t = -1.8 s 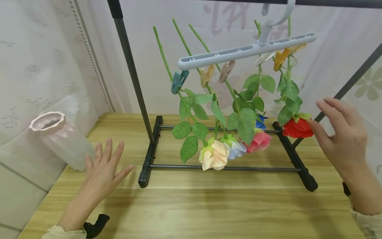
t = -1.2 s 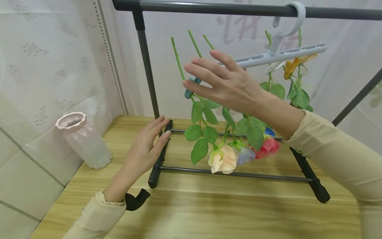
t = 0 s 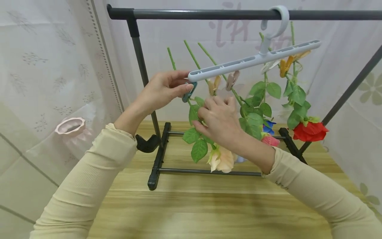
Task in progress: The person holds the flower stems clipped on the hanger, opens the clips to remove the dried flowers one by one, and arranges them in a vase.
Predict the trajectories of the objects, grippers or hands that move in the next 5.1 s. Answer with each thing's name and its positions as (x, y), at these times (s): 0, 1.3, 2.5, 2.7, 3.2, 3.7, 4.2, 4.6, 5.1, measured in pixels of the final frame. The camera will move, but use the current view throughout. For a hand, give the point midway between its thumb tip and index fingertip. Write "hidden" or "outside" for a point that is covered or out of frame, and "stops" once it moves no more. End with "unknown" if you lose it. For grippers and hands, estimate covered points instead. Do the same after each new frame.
peach rose: (204, 130) (204, 131) (208, 133) (209, 135) (207, 141) (204, 148) (203, 150) (196, 154) (195, 158)
teal clip: (189, 92) (188, 96) (191, 96) (191, 96) (190, 93) (184, 87) stops
left hand: (187, 80) (190, 88) (191, 86) (191, 85) (189, 85) (181, 77) (171, 95) (166, 139) (163, 143)
right hand: (194, 120) (190, 126) (196, 130) (197, 132) (196, 141) (192, 152) (190, 153) (186, 158) (186, 163)

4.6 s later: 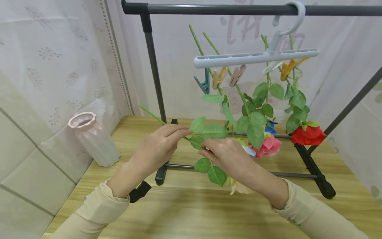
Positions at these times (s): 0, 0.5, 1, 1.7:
peach rose: (207, 150) (206, 154) (200, 155) (158, 115)
left hand: (178, 135) (174, 139) (165, 140) (141, 131)
right hand: (197, 154) (197, 159) (214, 151) (226, 107)

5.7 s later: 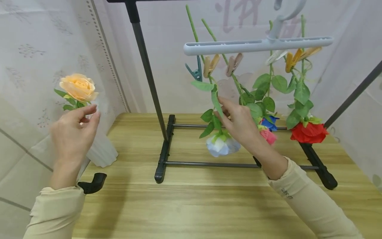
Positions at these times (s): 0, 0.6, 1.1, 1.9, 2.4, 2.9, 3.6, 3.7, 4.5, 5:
pale blue rose: (218, 108) (218, 108) (212, 108) (215, 109) (216, 111) (216, 116) (221, 125) (222, 127) (235, 136) (236, 146)
pale yellow clip: (209, 66) (210, 63) (212, 63) (217, 63) (219, 62) (220, 62) (216, 61) (216, 60) (216, 68) (216, 68)
left hand: (92, 108) (204, 67) (209, 60) (211, 59) (212, 60) (212, 62) (208, 58) (208, 57) (196, 101) (203, 132)
right hand: (210, 105) (209, 104) (206, 102) (208, 104) (208, 107) (212, 112) (218, 124) (219, 128) (232, 138) (236, 148)

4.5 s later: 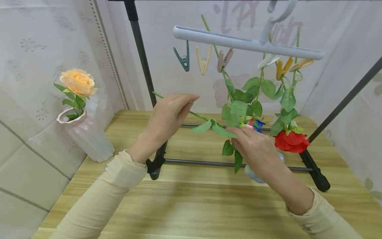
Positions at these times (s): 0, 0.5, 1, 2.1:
pale blue rose: (228, 133) (228, 143) (219, 147) (182, 132)
left hand: (191, 99) (198, 130) (186, 133) (146, 136)
right hand: (225, 137) (229, 146) (225, 148) (227, 106)

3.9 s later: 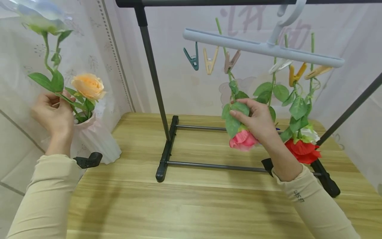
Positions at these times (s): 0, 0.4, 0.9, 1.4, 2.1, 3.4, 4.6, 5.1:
pale blue rose: (53, 74) (75, 83) (75, 85) (79, 87) (71, 92) (75, 88) stops
pink rose: (238, 110) (238, 110) (238, 110) (238, 110) (238, 110) (231, 110) stops
left hand: (56, 92) (73, 112) (71, 108) (72, 96) (65, 105) (229, 59) stops

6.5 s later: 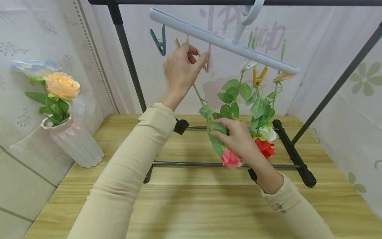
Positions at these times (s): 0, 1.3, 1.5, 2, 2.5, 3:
pink rose: (215, 126) (213, 145) (212, 147) (179, 128) (126, 100) (94, 95)
left hand: (197, 52) (184, 131) (175, 133) (141, 128) (107, 118) (87, 114)
right hand: (207, 128) (210, 151) (210, 148) (230, 110) (231, 104) (219, 105)

